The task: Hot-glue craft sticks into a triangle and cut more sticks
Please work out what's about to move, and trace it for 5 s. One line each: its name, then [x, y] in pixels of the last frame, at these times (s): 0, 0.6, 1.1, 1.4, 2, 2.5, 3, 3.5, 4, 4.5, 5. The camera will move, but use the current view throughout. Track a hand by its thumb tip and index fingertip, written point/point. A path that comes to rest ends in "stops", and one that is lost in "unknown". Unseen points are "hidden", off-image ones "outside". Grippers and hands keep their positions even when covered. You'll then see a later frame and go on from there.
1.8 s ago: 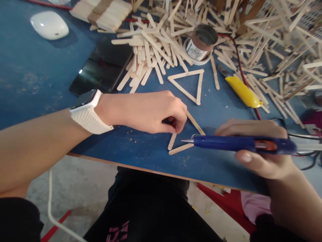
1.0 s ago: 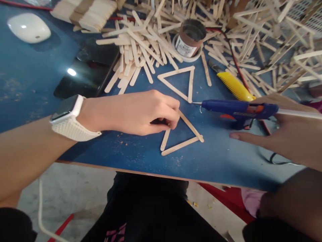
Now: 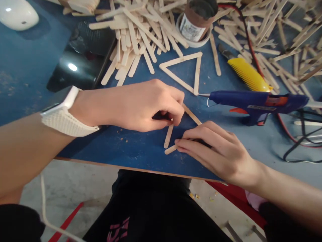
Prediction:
partly glued craft stick triangle: [181, 122] [182, 123] [183, 123] [183, 123] [183, 123] [189, 125] stops
wooden craft stick: [182, 144] [180, 141] [180, 141] [180, 141] [178, 142] [189, 139] [189, 139] [188, 138] stops
left hand: [171, 119]/[171, 132] [170, 123]/[171, 132] [171, 121]/[172, 134] [171, 123]/[172, 135] [171, 122]/[172, 134] [175, 132]/[171, 147] [179, 136]/[183, 155] [175, 138]/[186, 157] [178, 139]/[186, 152] [178, 137]/[182, 151] [176, 140]/[187, 152]
right hand: [184, 144]/[178, 145] [186, 141]/[178, 141] [187, 141]/[179, 140] [189, 140]/[177, 141] [189, 141]/[174, 142] [202, 134]/[200, 134] [210, 122]/[207, 129] [212, 129]/[206, 130] [215, 131]/[206, 132] [214, 131]/[204, 134] [215, 129]/[203, 133]

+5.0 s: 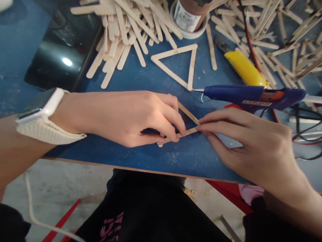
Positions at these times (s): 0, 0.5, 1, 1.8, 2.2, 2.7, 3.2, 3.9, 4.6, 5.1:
partly glued craft stick triangle: [181, 121] [182, 121] [181, 121] [181, 118] [181, 119] [180, 119] [180, 119] [180, 120] [180, 119] [176, 126]
left hand: [167, 138]/[178, 150] [167, 139]/[178, 148] [168, 139]/[177, 147] [166, 139]/[175, 150] [168, 140]/[177, 154] [167, 142]/[178, 156] [167, 141]/[176, 155] [168, 139]/[176, 153] [166, 141]/[172, 151] [180, 122]/[187, 121]
right hand: [208, 127]/[195, 131] [209, 126]/[199, 131] [212, 125]/[201, 129] [209, 128]/[201, 130] [207, 128]/[200, 132] [207, 128]/[199, 133] [205, 129]/[196, 133] [205, 129]/[198, 133] [206, 128]/[198, 132] [207, 127]/[202, 127]

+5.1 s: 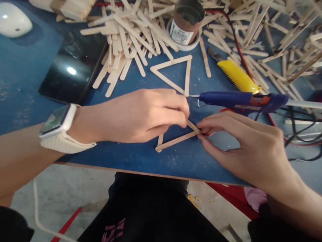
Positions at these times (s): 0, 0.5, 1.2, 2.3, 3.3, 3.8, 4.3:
blue hot glue gun: [244, 101] [244, 101] [244, 101] [256, 109] [251, 117] [242, 122] [236, 118]
partly glued craft stick triangle: [175, 130] [168, 130] [167, 124] [174, 117] [176, 117] [177, 119] [180, 121]
wooden craft stick: [178, 141] [171, 138] hidden hidden hidden hidden hidden
left hand: [179, 126]/[186, 125] [173, 113]/[176, 120] [175, 120]/[174, 125] [173, 122]/[192, 114] [173, 121]/[183, 120] [172, 120]/[186, 118] [172, 121]/[188, 115]
right hand: [205, 130]/[199, 130] [201, 140]/[212, 147] unknown

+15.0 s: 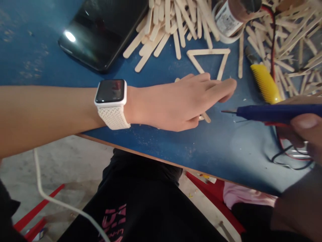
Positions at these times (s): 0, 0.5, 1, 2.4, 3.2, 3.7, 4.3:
blue hot glue gun: hidden [304, 117] [288, 123] [304, 113] [292, 107] stops
partly glued craft stick triangle: [203, 116] [201, 112] [201, 109] [198, 108] [200, 115] [223, 112] [226, 112]
left hand: [196, 110]/[215, 110] [196, 109]/[210, 106] [197, 110]/[214, 104] [197, 110]/[217, 101] [205, 108]/[229, 105] [223, 105]/[246, 91] [243, 103]/[237, 99]

